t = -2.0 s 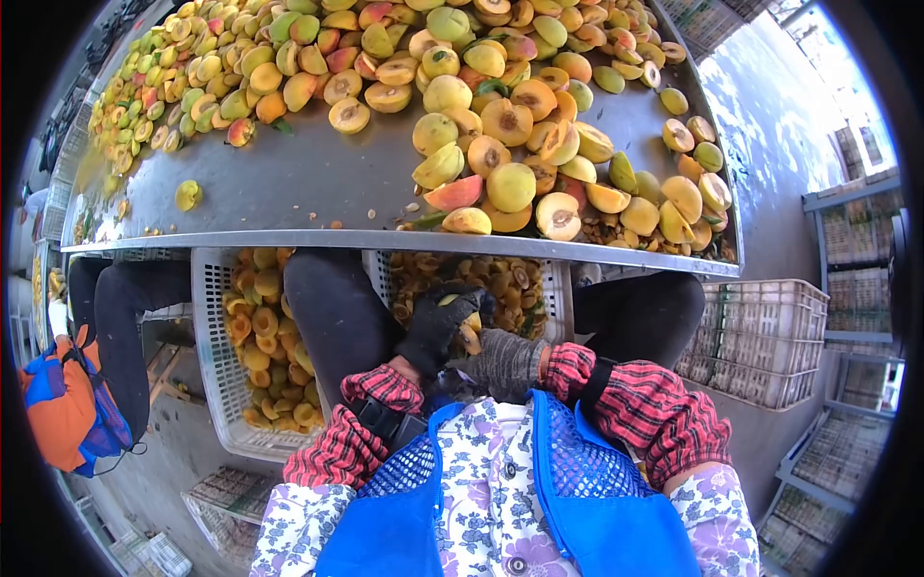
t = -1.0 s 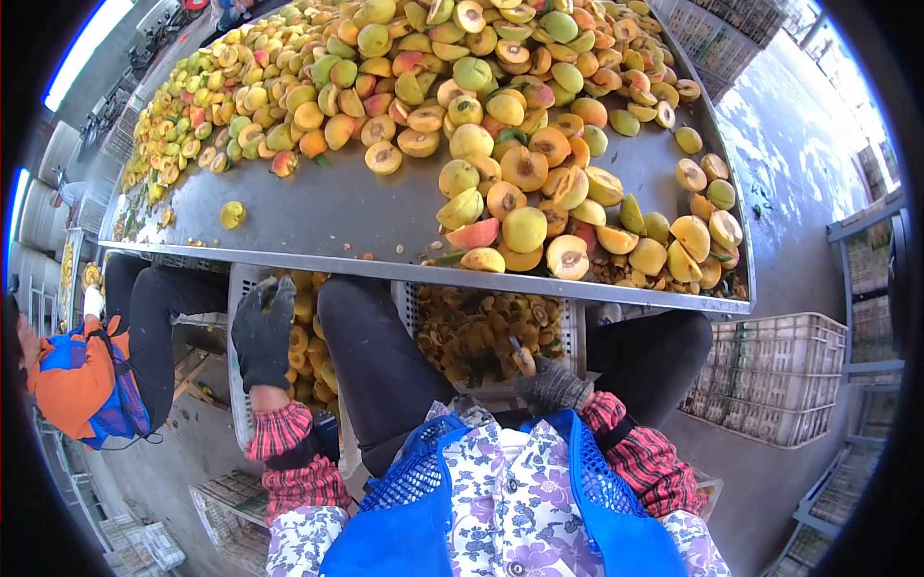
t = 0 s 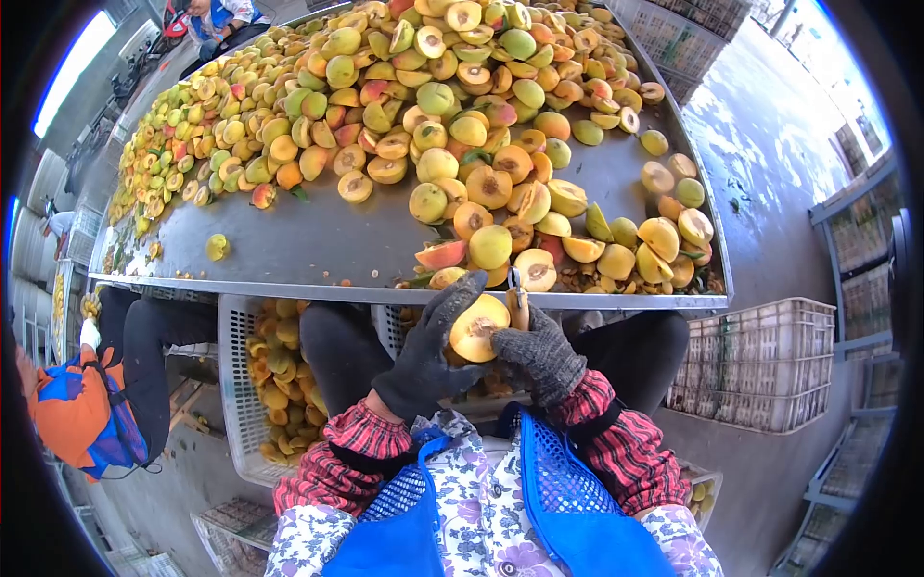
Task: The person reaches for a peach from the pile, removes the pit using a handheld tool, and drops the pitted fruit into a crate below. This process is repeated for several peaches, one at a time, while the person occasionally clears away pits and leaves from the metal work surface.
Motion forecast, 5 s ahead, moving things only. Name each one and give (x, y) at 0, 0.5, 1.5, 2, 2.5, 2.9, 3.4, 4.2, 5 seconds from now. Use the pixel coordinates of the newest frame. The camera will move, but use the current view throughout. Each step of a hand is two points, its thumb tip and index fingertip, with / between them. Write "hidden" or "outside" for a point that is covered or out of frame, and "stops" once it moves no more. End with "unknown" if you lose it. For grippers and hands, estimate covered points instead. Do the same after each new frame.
wooden-handled pitting tool: (518, 303) (510, 304) (470, 339) (466, 364) (460, 360) (456, 365) (451, 363) (442, 363) (437, 365)
yellow-green peach half: (478, 327) (460, 329) (454, 331) (455, 346) (453, 346) (447, 355) (449, 348) stops
left hand: (491, 355)/(477, 284) (456, 310)/(479, 294) (431, 306)/(453, 285) (451, 332)/(462, 313) (449, 336)/(451, 316) (447, 344)/(458, 325) (443, 342)/(445, 323) (432, 335)/(434, 320) (425, 326)/(433, 313)
right hand: (495, 336)/(491, 315) (491, 340)/(504, 312) (460, 377)/(479, 357) (452, 404)/(459, 359) (449, 400)/(463, 359) (443, 401)/(459, 373) (443, 406)/(450, 398) (442, 404)/(442, 405) (428, 392)/(435, 397)

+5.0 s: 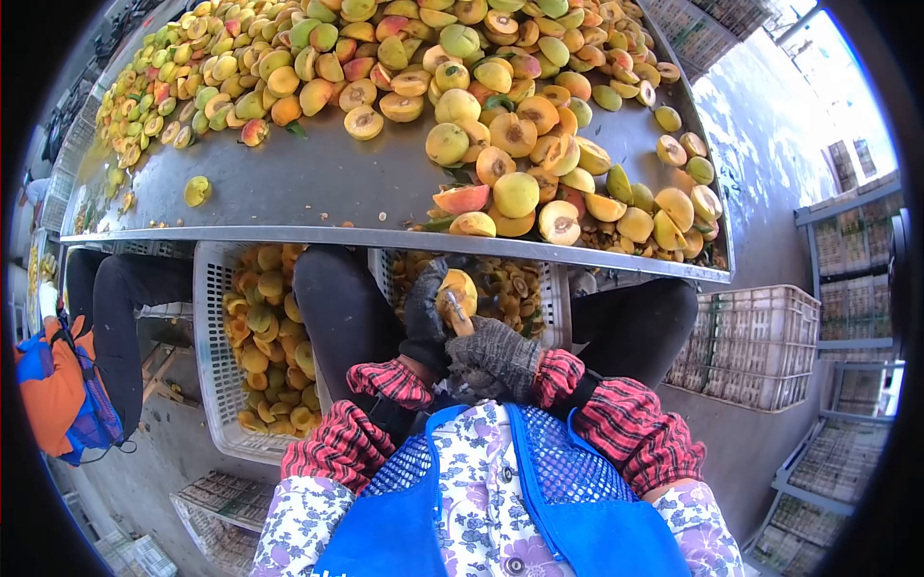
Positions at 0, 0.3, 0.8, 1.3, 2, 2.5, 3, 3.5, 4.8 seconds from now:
wooden-handled pitting tool: (459, 319) (455, 318) (474, 304) (500, 308) (533, 314) (566, 250) (534, 291) (519, 291) (497, 303)
yellow-green peach half: (456, 296) (456, 295) (443, 294) (241, 283) hidden hidden hidden hidden hidden
red-blushed peach half: (462, 199) (462, 199) (462, 199) (462, 199) (482, 184) (525, 252) (490, 264) (497, 274) (491, 272)
left hand: (434, 277)/(443, 264) (441, 284)/(441, 268) (437, 282)/(447, 273) (252, 261)/(247, 252) (489, 182)/(480, 165) (533, 251)/(532, 221) (465, 222)/(504, 219) (472, 232)/(510, 225) (468, 249)/(494, 236)
right hand: (450, 350)/(456, 355) (446, 349)/(450, 347) (464, 329)/(475, 313) (500, 367)/(502, 357) (528, 341)/(534, 325) (540, 278)/(538, 258) (522, 322)/(532, 304) (505, 321)/(522, 300) (500, 337)/(488, 342)

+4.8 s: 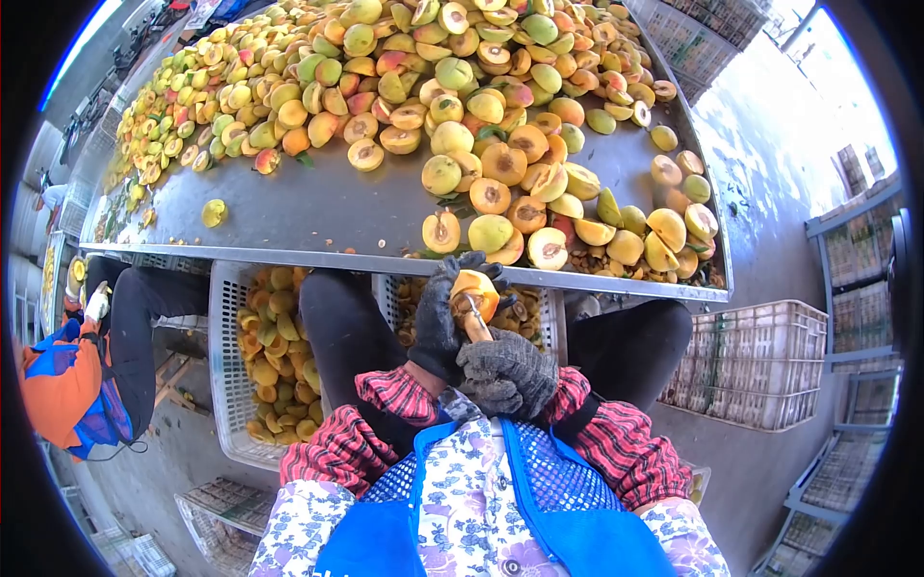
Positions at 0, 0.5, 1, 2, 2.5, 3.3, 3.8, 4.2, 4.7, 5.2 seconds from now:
wooden-handled pitting tool: (475, 325) (500, 349) (508, 343) (553, 268) (513, 288) (483, 308) (479, 327) (473, 326) (455, 336) (454, 338)
red-blushed peach half: (474, 296) (281, 307) hidden hidden hidden hidden hidden hidden hidden hidden
small yellow peach half: (440, 232) (440, 232) (467, 211) (554, 276) (479, 283) (464, 300) (468, 311) (461, 313) (444, 314) (440, 314)
left hand: (452, 274)/(477, 262) (281, 286)/(269, 273) (464, 232)/(449, 209) (526, 289)/(523, 255) (436, 246)/(476, 243) (441, 262)/(477, 258) (473, 301)/(484, 287) (460, 301)/(465, 288) (446, 293)/(450, 299) (451, 298)/(462, 299)
right hand: (476, 355)/(467, 361) (499, 374)/(508, 356) (508, 368)/(518, 356) (537, 286)/(523, 272) (497, 320)/(503, 294) (472, 341)/(486, 319) (475, 362)/(485, 333) (467, 361)/(479, 336) (447, 364)/(461, 342) (466, 385)/(444, 371)

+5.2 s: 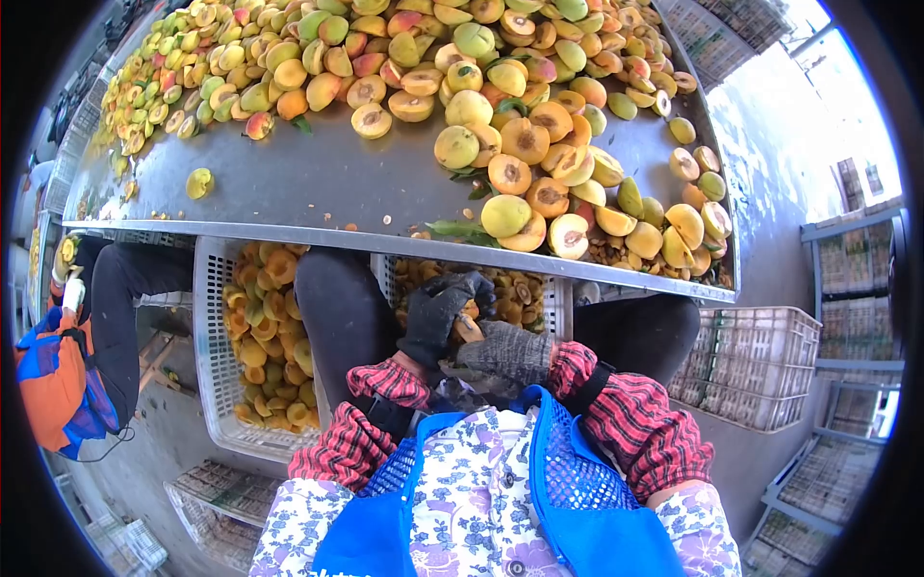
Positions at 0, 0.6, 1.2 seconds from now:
wooden-handled pitting tool: (466, 327) (484, 338) hidden
left hand: (467, 285)/(478, 286) (461, 277)/(474, 284) (238, 253)/(238, 254)
right hand: (478, 378)/(454, 363) (484, 379)/(477, 368) (494, 368)/(495, 357)

